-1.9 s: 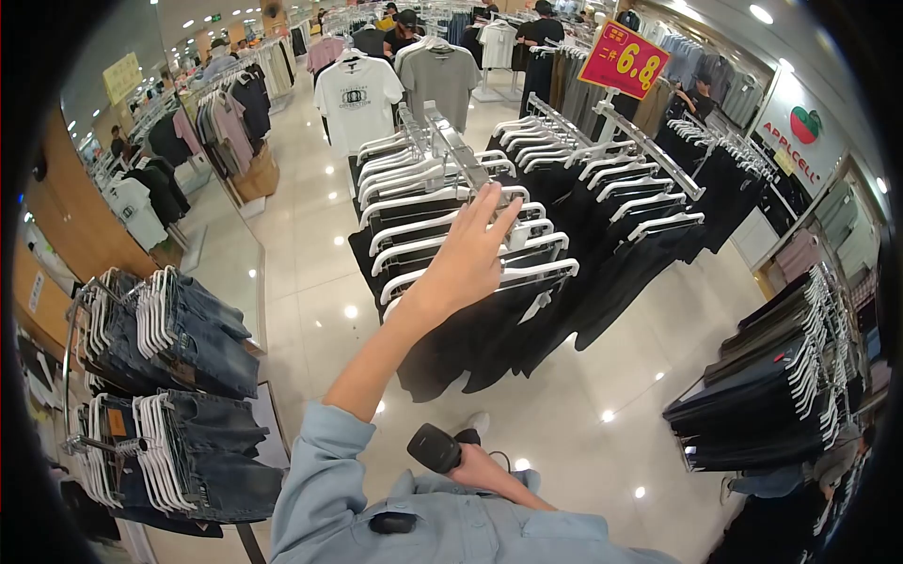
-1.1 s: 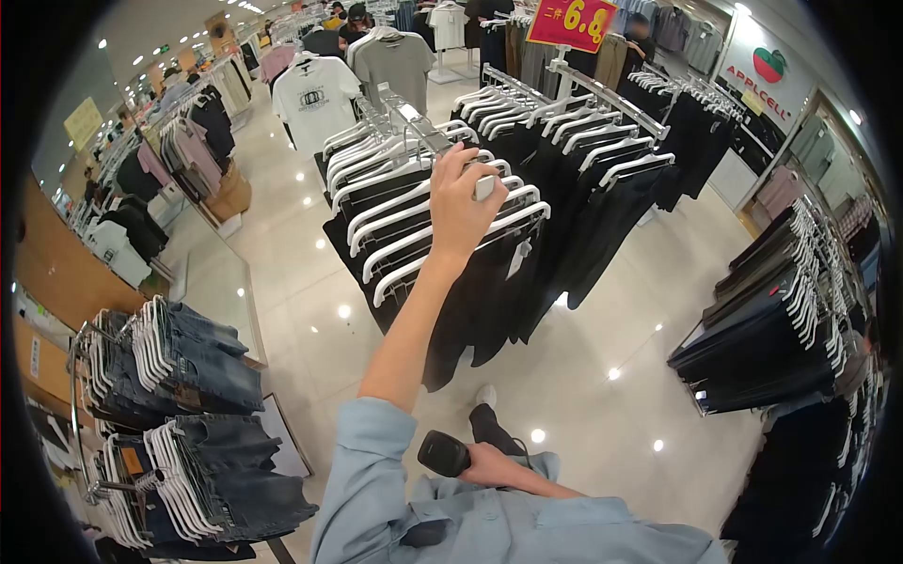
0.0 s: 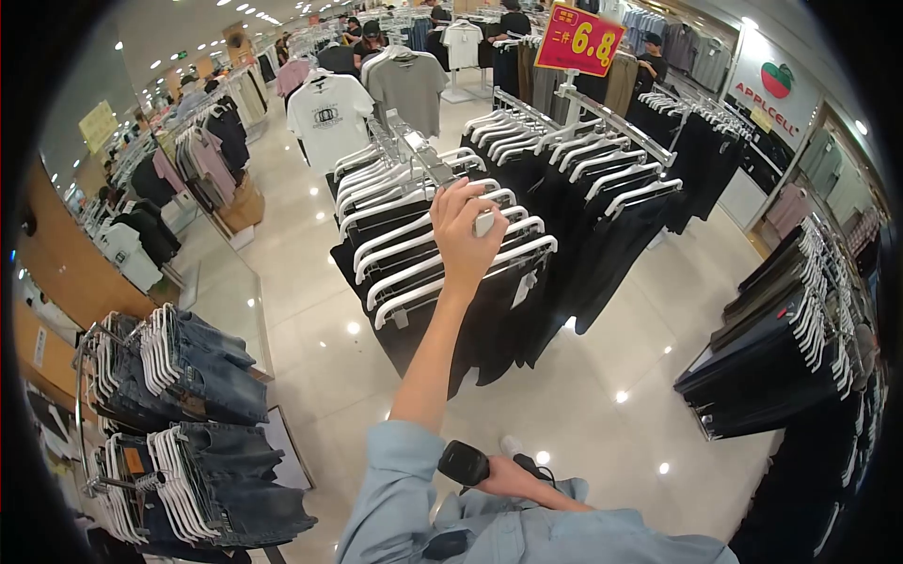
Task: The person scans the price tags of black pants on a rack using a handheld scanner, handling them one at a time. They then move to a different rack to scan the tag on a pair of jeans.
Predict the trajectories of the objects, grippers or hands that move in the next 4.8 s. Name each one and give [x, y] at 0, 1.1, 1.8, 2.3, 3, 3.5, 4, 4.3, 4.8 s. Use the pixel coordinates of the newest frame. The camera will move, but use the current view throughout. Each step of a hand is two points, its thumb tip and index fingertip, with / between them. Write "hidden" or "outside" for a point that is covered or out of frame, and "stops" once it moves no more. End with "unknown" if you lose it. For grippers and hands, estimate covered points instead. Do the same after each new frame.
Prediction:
black handheld barcode scanner: [464, 464] [534, 421] [547, 421] [554, 422] [565, 404] [564, 408] [566, 405] [563, 406] [558, 408]
left hand: [493, 209]/[492, 206] [497, 208]/[506, 202] [497, 209]/[504, 205] [497, 209]/[505, 207] [500, 210]/[507, 209] [502, 210]/[508, 210] [510, 213]/[487, 173] [509, 223]/[461, 170] [473, 242]/[442, 169]
right hand: [470, 482]/[472, 470] [542, 437]/[536, 432] [553, 441]/[548, 433] [561, 443]/[553, 434] [567, 425]/[560, 418] stops

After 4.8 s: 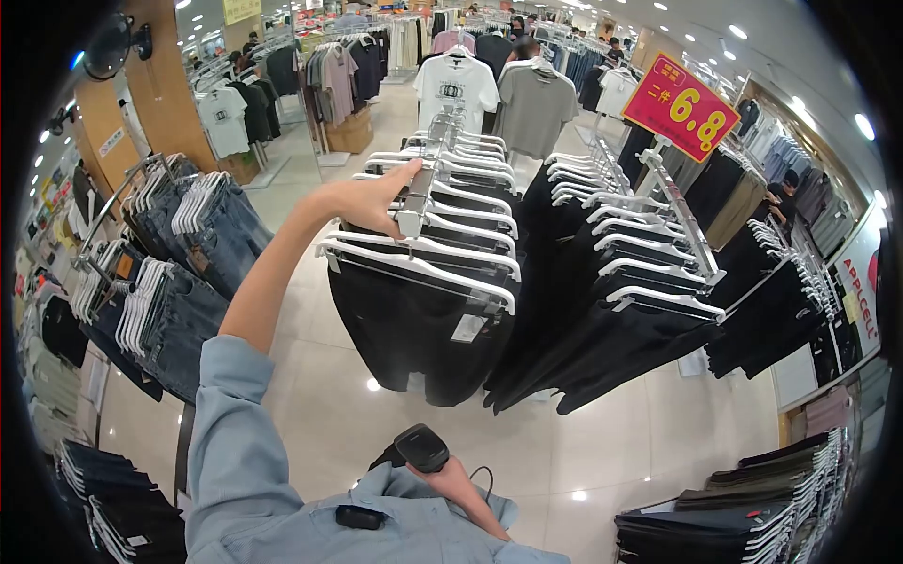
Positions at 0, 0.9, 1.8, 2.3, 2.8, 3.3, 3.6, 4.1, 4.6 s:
black handheld barcode scanner: [422, 448] [409, 424] [390, 401] [369, 404] [364, 413] [366, 404] [373, 388] [387, 360] [391, 356]
black shorts on white hanger: hidden hidden hidden hidden hidden hidden [408, 185] [460, 177] [458, 185]
left hand: [400, 238]/[418, 161] [395, 173]/[423, 146] [401, 167]/[423, 126] [404, 196]/[408, 161] [418, 219]/[408, 169] [414, 212]/[412, 179] [398, 168]/[407, 156] [422, 156]/[430, 148] [407, 174]/[421, 157]
right hand: [407, 466]/[413, 457] [394, 440]/[401, 431] [372, 412]/[382, 409] [351, 413]/[365, 412] [345, 423]/[361, 418] [348, 413]/[363, 409] [358, 397]/[371, 395] [377, 374]/[387, 373] [385, 362]/[391, 361]

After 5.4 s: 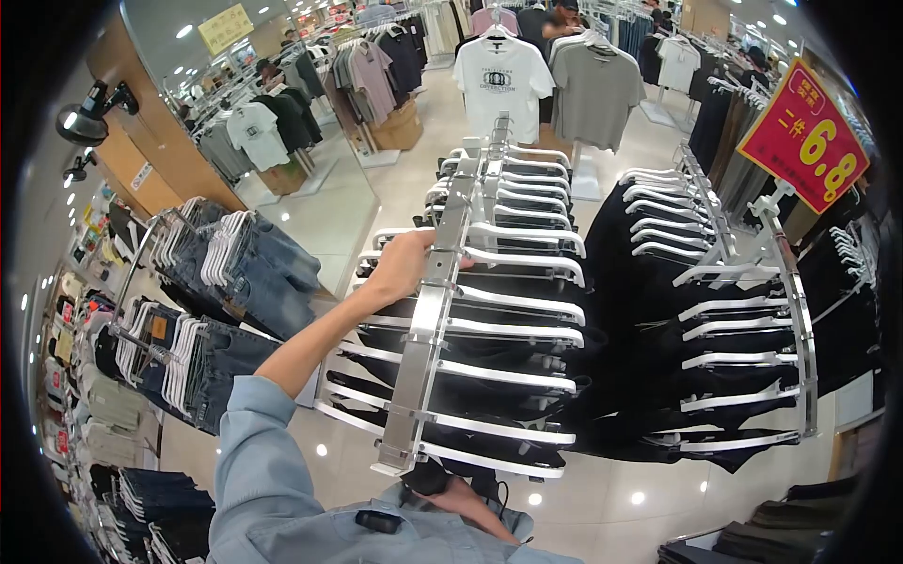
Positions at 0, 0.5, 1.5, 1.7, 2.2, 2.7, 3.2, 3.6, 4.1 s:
black handheld barcode scanner: [425, 478] [398, 484] [317, 514] [303, 504] [287, 489] [289, 491] [282, 496] [283, 497] [310, 486]
black shorts on white hanger: [473, 278] [371, 286] [172, 439] [158, 459] [161, 477] [161, 486] [153, 489] [176, 466] [187, 439]
left hand: [455, 266]/[457, 254] [381, 259]/[367, 251] [162, 393]/[155, 383] [148, 413]/[142, 404] [142, 440]/[135, 436] [150, 448]/[141, 441] [151, 451]/[142, 443] [157, 438]/[148, 431] [173, 395]/[164, 387]
right hand: [411, 493]/[420, 473] [388, 503]/[403, 488] [313, 532]/[318, 519] [295, 517]/[301, 508] [278, 503]/[284, 497] [280, 505]/[286, 500] [274, 508]/[283, 510] [274, 510]/[281, 498] [301, 499]/[310, 490]

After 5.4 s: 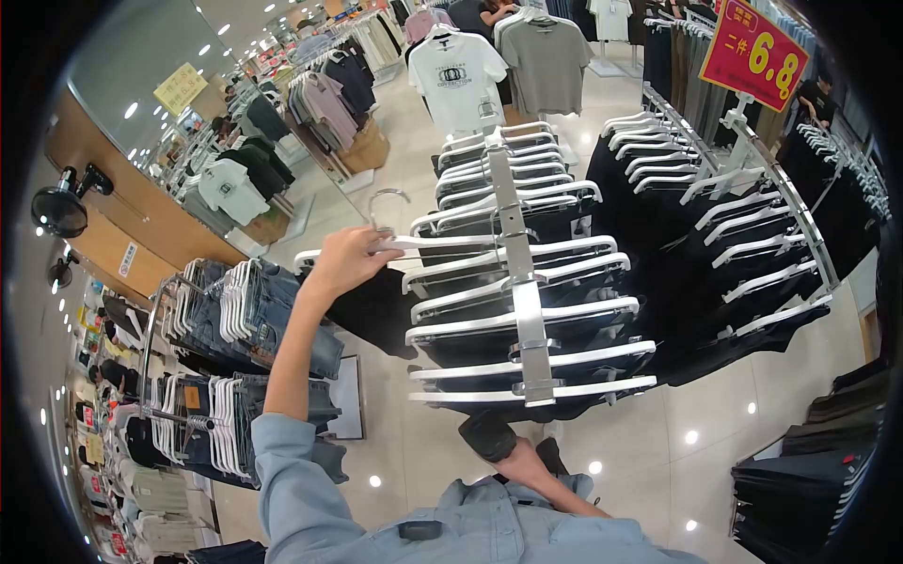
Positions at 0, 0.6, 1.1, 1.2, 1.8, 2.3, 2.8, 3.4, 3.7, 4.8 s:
black handheld barcode scanner: [488, 436] [514, 432] [505, 432] [502, 432] [499, 433] [501, 435] [503, 433] [479, 446] [467, 451] [595, 423]
black shorts on white hanger: [381, 296] [537, 230] [557, 207] [557, 207] [557, 207] [557, 207] [557, 207] [557, 207] [557, 207] hidden
left hand: [398, 255]/[384, 236] [488, 244]/[494, 225] [490, 206]/[486, 201] [487, 202]/[483, 195] [525, 218]/[527, 174] [501, 233]/[498, 186] [501, 352]/[495, 304] [422, 434]/[403, 399] [418, 449]/[397, 417] [466, 442]/[459, 426]
right hand: [482, 454]/[488, 445] [507, 444]/[514, 438] [502, 443]/[506, 433] [499, 443]/[500, 428] [495, 446]/[492, 429] [500, 451]/[501, 433] [495, 451]/[496, 441] [465, 464]/[478, 449] [453, 468]/[461, 448] [547, 418]/[551, 408]

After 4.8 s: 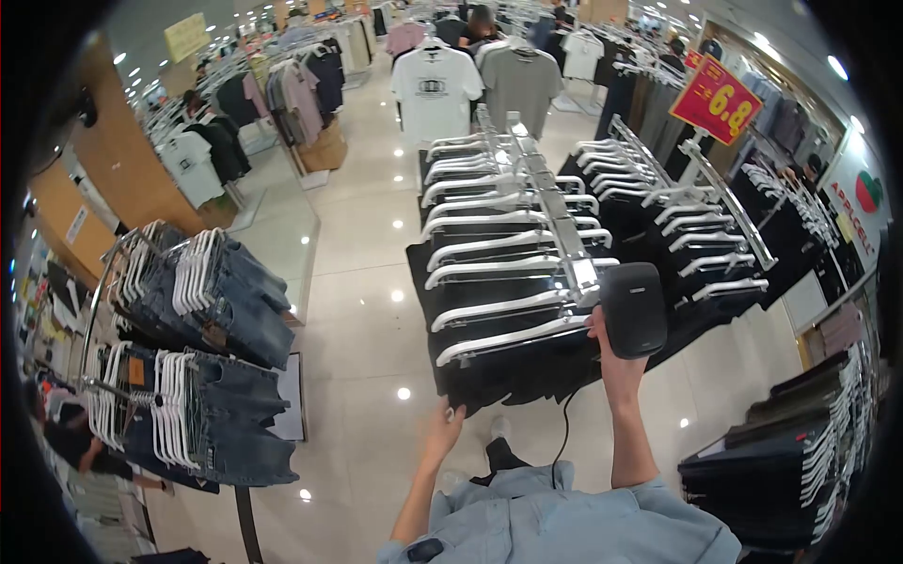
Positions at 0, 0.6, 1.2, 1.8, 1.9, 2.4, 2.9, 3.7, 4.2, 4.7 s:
black handheld barcode scanner: [632, 310] [630, 295] [632, 317] [468, 479] [466, 483] [479, 440] [500, 440] [489, 445] [526, 464] [579, 445]
black pants on white hanger: [515, 369] [521, 377] [491, 385] [488, 385] [487, 388] [491, 380] [491, 368] [512, 378] [522, 377] [540, 376]
left hand: [461, 405]/[448, 393] [478, 428]/[471, 430] [443, 443]/[449, 446] [435, 453]/[448, 452] [431, 456]/[444, 454] [464, 489]/[460, 477] [433, 473]/[434, 470] [478, 498]/[477, 485] [490, 458]/[493, 454] [557, 455]/[549, 450]
right hand: [594, 314]/[596, 306] [589, 299]/[589, 301] [597, 317]/[594, 319] [472, 496]/[473, 484] [464, 500]/[468, 487] [459, 463]/[466, 458] [479, 459]/[487, 452] [467, 466]/[475, 462] [522, 498]/[519, 473] [580, 473]/[574, 458]

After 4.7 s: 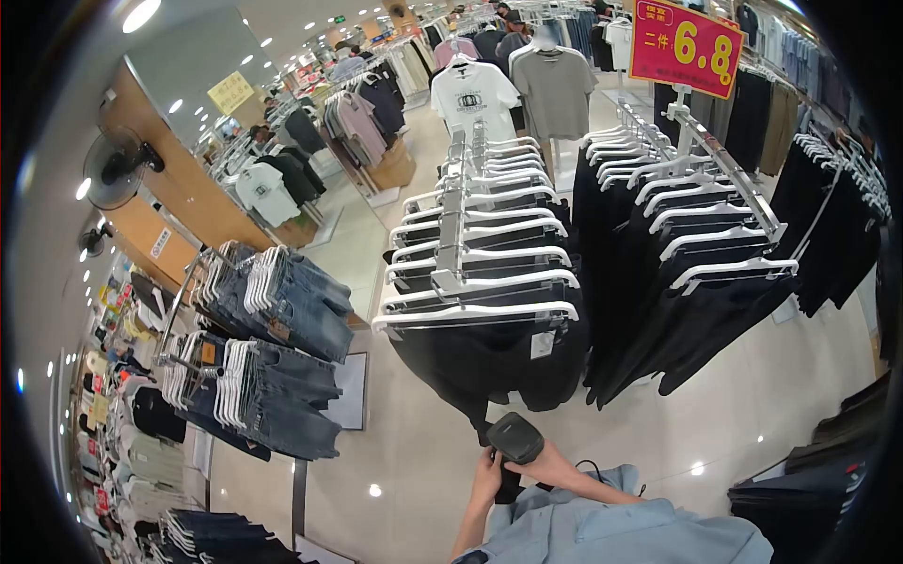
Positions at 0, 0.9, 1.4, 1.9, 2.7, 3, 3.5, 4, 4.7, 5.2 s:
black handheld barcode scanner: [515, 439] [564, 440] [559, 460] [549, 455] [474, 441] [479, 440] [517, 444] [563, 450] [568, 427] [558, 426]
black pants on white hanger: [483, 364] [494, 365] [495, 368] [492, 366] [459, 368] [459, 367] [466, 369] [481, 379] [478, 385] [472, 383]
left hand: [498, 446]/[500, 442] [544, 477]/[541, 466] [541, 496]/[538, 492] [520, 466]/[519, 462] [444, 458]/[448, 457] [433, 455]/[438, 446] [475, 467]/[483, 461] [501, 466]/[515, 463] [519, 479]/[516, 473] [495, 466]/[506, 464]
right hand: [506, 467]/[511, 452] [548, 464]/[549, 458] [548, 492]/[546, 470] [537, 480]/[539, 466] [455, 460]/[459, 447] [461, 461]/[462, 448] [505, 461]/[499, 457] [556, 463]/[541, 468] [559, 448]/[547, 448] [558, 448]/[541, 451]

